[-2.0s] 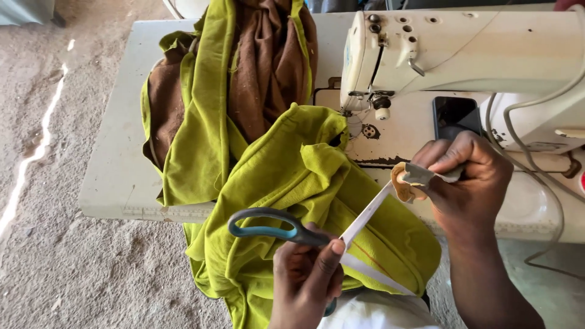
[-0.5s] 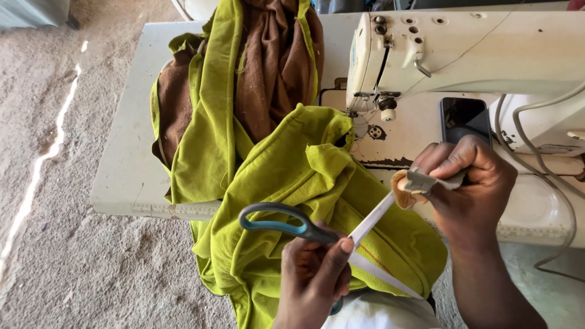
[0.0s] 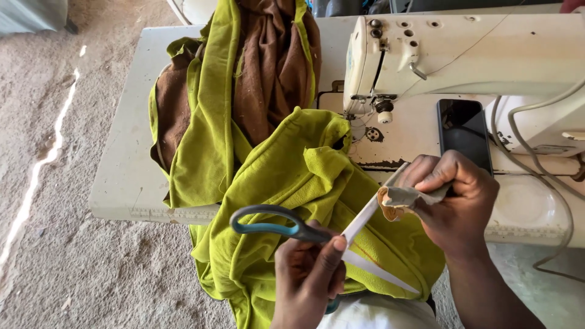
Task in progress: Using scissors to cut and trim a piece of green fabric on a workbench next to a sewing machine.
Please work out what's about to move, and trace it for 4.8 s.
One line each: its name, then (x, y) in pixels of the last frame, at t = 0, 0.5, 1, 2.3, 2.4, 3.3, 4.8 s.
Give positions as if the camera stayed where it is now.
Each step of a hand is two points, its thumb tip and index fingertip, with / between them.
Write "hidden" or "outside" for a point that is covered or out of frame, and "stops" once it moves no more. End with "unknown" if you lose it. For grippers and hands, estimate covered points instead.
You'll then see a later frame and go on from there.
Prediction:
gray and blue scissors: (336, 247) (344, 245) (338, 241) (340, 242) (329, 241) (338, 250) (330, 218)
scrap of tan and gray sandpaper: (402, 199) (387, 218) (367, 228) (367, 246) (364, 238) (389, 232) (413, 174)
left hand: (347, 241)/(347, 250) (349, 239)/(349, 251) (344, 237)/(346, 249) (339, 239)/(346, 245) (334, 237)/(341, 244) (345, 242)/(342, 260) (330, 239)/(348, 207)
right hand: (403, 203)/(426, 196) (382, 216)/(411, 208) (361, 227)/(385, 222) (352, 244)/(385, 233) (354, 241)/(388, 229) (375, 236)/(407, 223) (415, 165)/(438, 179)

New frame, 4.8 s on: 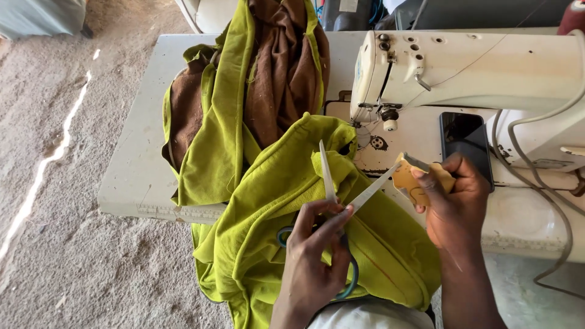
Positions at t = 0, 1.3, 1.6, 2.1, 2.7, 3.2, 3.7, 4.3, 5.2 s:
gray and blue scissors: (336, 218) (362, 236) (360, 235) (365, 241) (360, 238) (341, 221) (336, 227) (332, 230) (386, 254)
scrap of tan and gray sandpaper: (417, 179) (375, 237) (375, 235) (401, 212) (372, 228) (543, 201) (527, 195) (425, 127) (425, 127)
left hand: (336, 238)/(355, 207) (371, 247)/(357, 253) (370, 248)/(358, 255) (373, 247)/(358, 255) (365, 245)/(356, 250) (354, 228)/(341, 233) (342, 228)/(338, 221) (338, 229)/(336, 225) (387, 247)/(381, 248)
right hand: (419, 171)/(441, 185) (382, 230)/(398, 226) (385, 226)/(399, 220) (403, 209)/(423, 208) (394, 213)/(412, 212) (573, 208)/(570, 204) (556, 199)/(559, 190) (435, 177)/(432, 161) (419, 198)/(411, 203)

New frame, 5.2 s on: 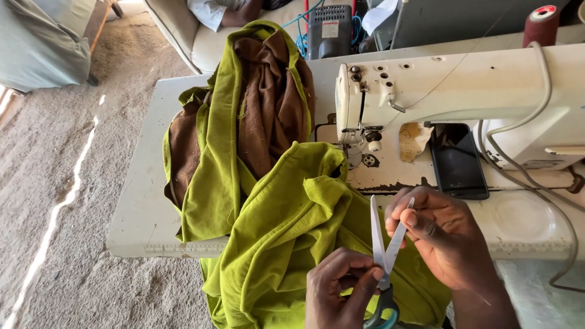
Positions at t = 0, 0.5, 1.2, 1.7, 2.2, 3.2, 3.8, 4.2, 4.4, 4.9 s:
gray and blue scissors: (383, 276) (386, 278) (386, 275) (400, 274) (478, 244) (427, 261) (395, 282) (395, 274) (403, 282) (412, 272)
lime green fabric garment: (309, 238) (309, 238) (309, 238) (309, 238) (325, 243) (313, 254) (305, 261) (303, 257) (304, 258) (310, 260)
left hand: (382, 269)/(378, 270) (384, 269)/(382, 272) (386, 269)/(382, 269) (399, 266)/(393, 265) (354, 194)/(351, 177) (295, 249)/(299, 234) (302, 240)/(317, 230) (316, 223)/(325, 209) (309, 239)/(326, 213) (309, 272)/(331, 209)
right hand: (406, 217)/(401, 223) (395, 231)/(399, 241) (409, 230)/(389, 220) (431, 230)/(469, 241) (422, 211)/(419, 202) (386, 249)/(378, 243) (370, 270)/(373, 259) (370, 265)/(369, 253) (378, 275)/(373, 254) (386, 260)/(396, 260)

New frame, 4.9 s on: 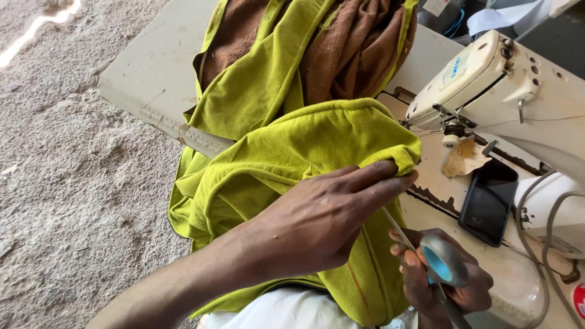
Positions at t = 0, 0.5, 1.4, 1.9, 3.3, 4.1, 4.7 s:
gray and blue scissors: (433, 276) (433, 271) (444, 270) (433, 274) (427, 216) (400, 91) (414, 114)
lime green fabric garment: (311, 212) (307, 213) (301, 218) (297, 220) (285, 203) (286, 181) (294, 180)
left hand: (341, 223)/(412, 174) (337, 222)/(407, 172) (337, 230)/(409, 167) (334, 228)/(402, 165) (379, 220)/(380, 218) (372, 194)/(366, 192) (375, 197)/(373, 184)
right hand: (413, 253)/(418, 258) (412, 265)/(423, 257) (423, 252)/(413, 260) (410, 259)/(409, 264) (381, 206)/(409, 179) (386, 161)/(377, 166) (396, 153)/(407, 139)

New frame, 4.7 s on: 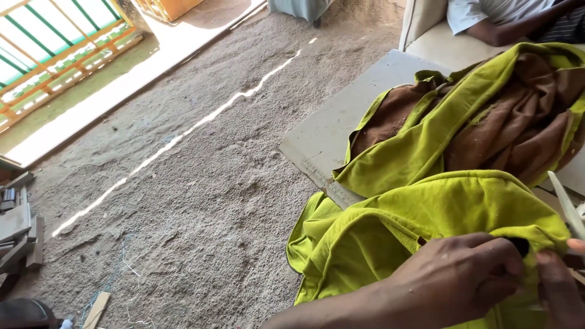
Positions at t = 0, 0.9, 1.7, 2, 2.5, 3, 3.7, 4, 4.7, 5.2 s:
gray and blue scissors: (572, 218) outside outside outside outside outside outside outside outside outside
lime green fabric garment: (425, 247) (437, 257) (457, 267) (455, 269) (452, 266) (451, 271) (448, 275) (451, 271) (449, 270) (440, 272)
left hand: (516, 282)/(515, 271) (473, 268)/(551, 257) (492, 279)/(569, 270) (492, 280)/(565, 270) (488, 284)/(575, 265) (485, 291)/(575, 266) (524, 279)/(518, 262) (501, 254)/(524, 262) (488, 269)/(557, 261) (487, 276)/(556, 266)
right hand: (545, 253)/(562, 242) outside outside outside outside outside outside outside outside outside

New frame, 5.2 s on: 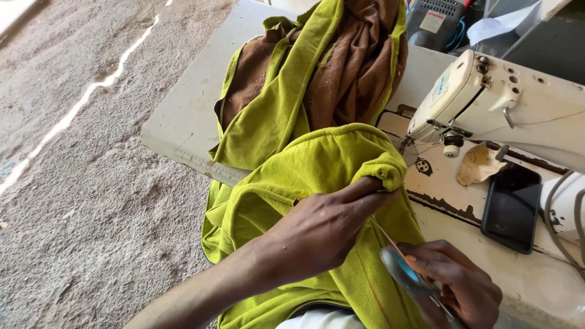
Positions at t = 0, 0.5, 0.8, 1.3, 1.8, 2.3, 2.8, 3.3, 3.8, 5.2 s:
gray and blue scissors: (416, 281) (417, 283) (421, 277) (487, 275) (468, 274) (443, 267) (467, 268) (466, 261) (444, 262) (424, 255)
lime green fabric garment: (315, 230) (315, 234) (311, 236) (324, 225) (326, 225) (319, 233) (314, 226) (321, 223) (317, 232) (311, 240)
left hand: (353, 218)/(399, 188) (359, 225)/(399, 189) (357, 238)/(397, 188) (353, 212)/(369, 133) (361, 203)/(374, 190) (358, 200)/(383, 177) (365, 199)/(399, 173) (367, 177)/(374, 172) (369, 206)/(377, 171) (367, 250)/(357, 250)
right hand: (400, 280)/(404, 258) (401, 274)/(400, 255) (400, 270)/(404, 256) (454, 250)/(456, 244) (438, 250)/(440, 243) (414, 246)/(427, 257) (438, 242)/(443, 238) (441, 237)/(445, 233) (419, 243)/(420, 229) (391, 232)/(387, 241)

